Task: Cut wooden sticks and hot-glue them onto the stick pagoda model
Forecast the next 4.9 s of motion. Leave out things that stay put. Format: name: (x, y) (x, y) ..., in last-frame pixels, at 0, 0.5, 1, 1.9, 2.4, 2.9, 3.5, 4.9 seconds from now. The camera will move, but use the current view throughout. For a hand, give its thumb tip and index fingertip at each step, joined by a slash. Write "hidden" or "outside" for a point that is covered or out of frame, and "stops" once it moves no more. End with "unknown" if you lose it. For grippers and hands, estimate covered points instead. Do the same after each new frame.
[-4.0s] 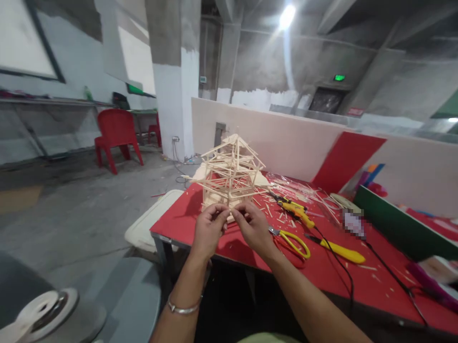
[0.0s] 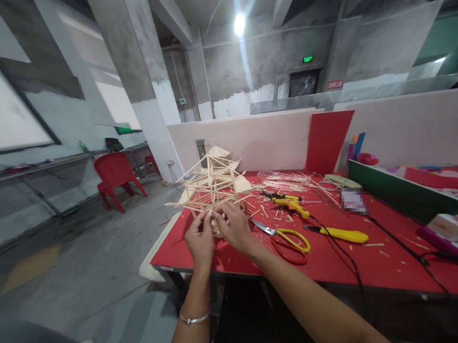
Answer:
left hand: (209, 215)/(209, 211) (208, 216)/(209, 213) (208, 218)/(211, 215) (209, 218)/(211, 213) (208, 219)/(211, 213) (207, 221)/(210, 213) (210, 224)/(212, 211) (222, 240)/(221, 236)

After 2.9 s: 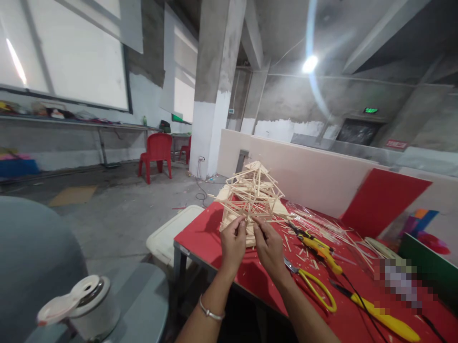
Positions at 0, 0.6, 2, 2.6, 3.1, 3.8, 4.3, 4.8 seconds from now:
left hand: (244, 223)/(247, 216) (244, 226)/(250, 215) (248, 247)/(245, 242) (241, 238)/(243, 240) (252, 260)/(251, 257) (242, 246)/(243, 246) (238, 241)/(240, 239) outside/(259, 333)

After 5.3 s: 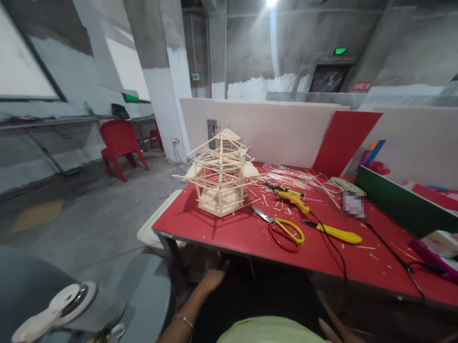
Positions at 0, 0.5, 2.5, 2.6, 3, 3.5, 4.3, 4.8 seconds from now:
left hand: (235, 265)/(233, 259) (253, 235)/(246, 256) (209, 209)/(199, 199) (206, 208)/(193, 199) (196, 196)/(192, 192) (196, 197)/(191, 195) (198, 211)/(195, 207) unknown
right hand: (322, 329)/(312, 310) (262, 237)/(272, 254) (236, 215)/(228, 208) (236, 214)/(228, 211) (239, 212)/(231, 214) (239, 209)/(233, 206) (240, 212)/(234, 201) (268, 197)/(261, 193)

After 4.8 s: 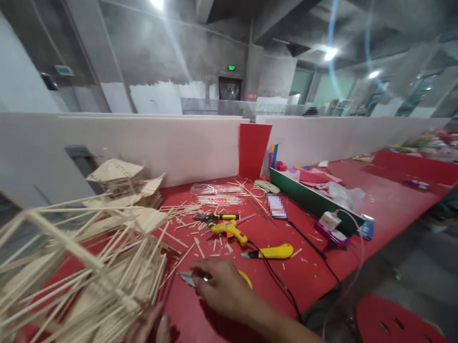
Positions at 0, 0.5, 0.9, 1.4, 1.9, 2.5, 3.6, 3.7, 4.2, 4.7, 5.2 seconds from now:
yellow hot glue gun: (228, 230) (228, 230) (228, 230) (228, 230) (228, 230) (228, 230) (228, 230) (228, 230) (229, 237) (226, 228) (205, 219)
right hand: (198, 280)/(186, 277) (210, 261)/(218, 286) (226, 291)/(219, 290) (239, 300)/(218, 284) (240, 301)/(219, 288) (240, 305)/(218, 287) (171, 231)/(177, 229) (171, 231)/(176, 228) (234, 239)/(237, 235) (226, 241)/(229, 232) (217, 239)/(219, 220)

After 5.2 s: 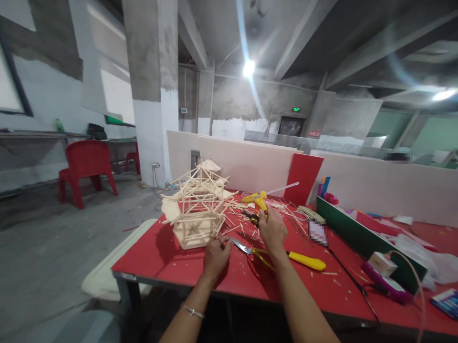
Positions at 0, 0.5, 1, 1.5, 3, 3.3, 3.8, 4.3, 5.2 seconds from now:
yellow hot glue gun: (258, 199) (252, 197) (253, 195) (257, 202) (245, 214) (248, 222) (239, 227) (211, 247) (185, 248)
left hand: (229, 240)/(233, 243) (229, 241)/(232, 244) (228, 242)/(232, 244) (229, 242)/(232, 250) (222, 240)/(220, 254) (223, 238)/(220, 255) (224, 240)/(221, 256) (177, 245)/(183, 252) (167, 249)/(165, 244)
right hand: (263, 212)/(266, 204) (258, 208)/(261, 201) (259, 208)/(263, 200) (255, 215)/(257, 213) (253, 226)/(254, 221) (253, 229)/(253, 230) (244, 235)/(243, 238) (219, 257)/(220, 250) (203, 254)/(200, 244)

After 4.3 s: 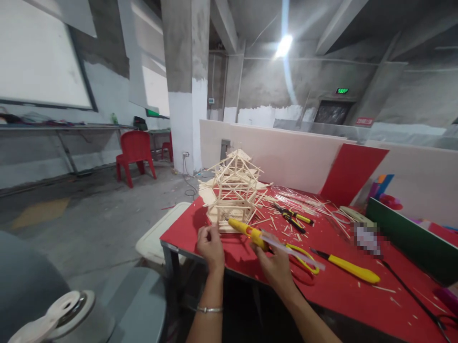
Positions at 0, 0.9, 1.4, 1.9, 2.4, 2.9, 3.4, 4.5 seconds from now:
yellow hot glue gun: (248, 232) (228, 229) (228, 228) (224, 239) (268, 230) (269, 231) (265, 240) (275, 222)
left hand: (212, 225)/(217, 232) (204, 227)/(201, 222) (204, 227)/(204, 223) unknown
right hand: (254, 242)/(254, 236) (239, 237)/(236, 227) (238, 235)/(236, 226) (239, 243)/(235, 234) (278, 238)/(277, 230) (276, 240)/(277, 232) (273, 246)/(271, 239) (277, 232)/(277, 228)

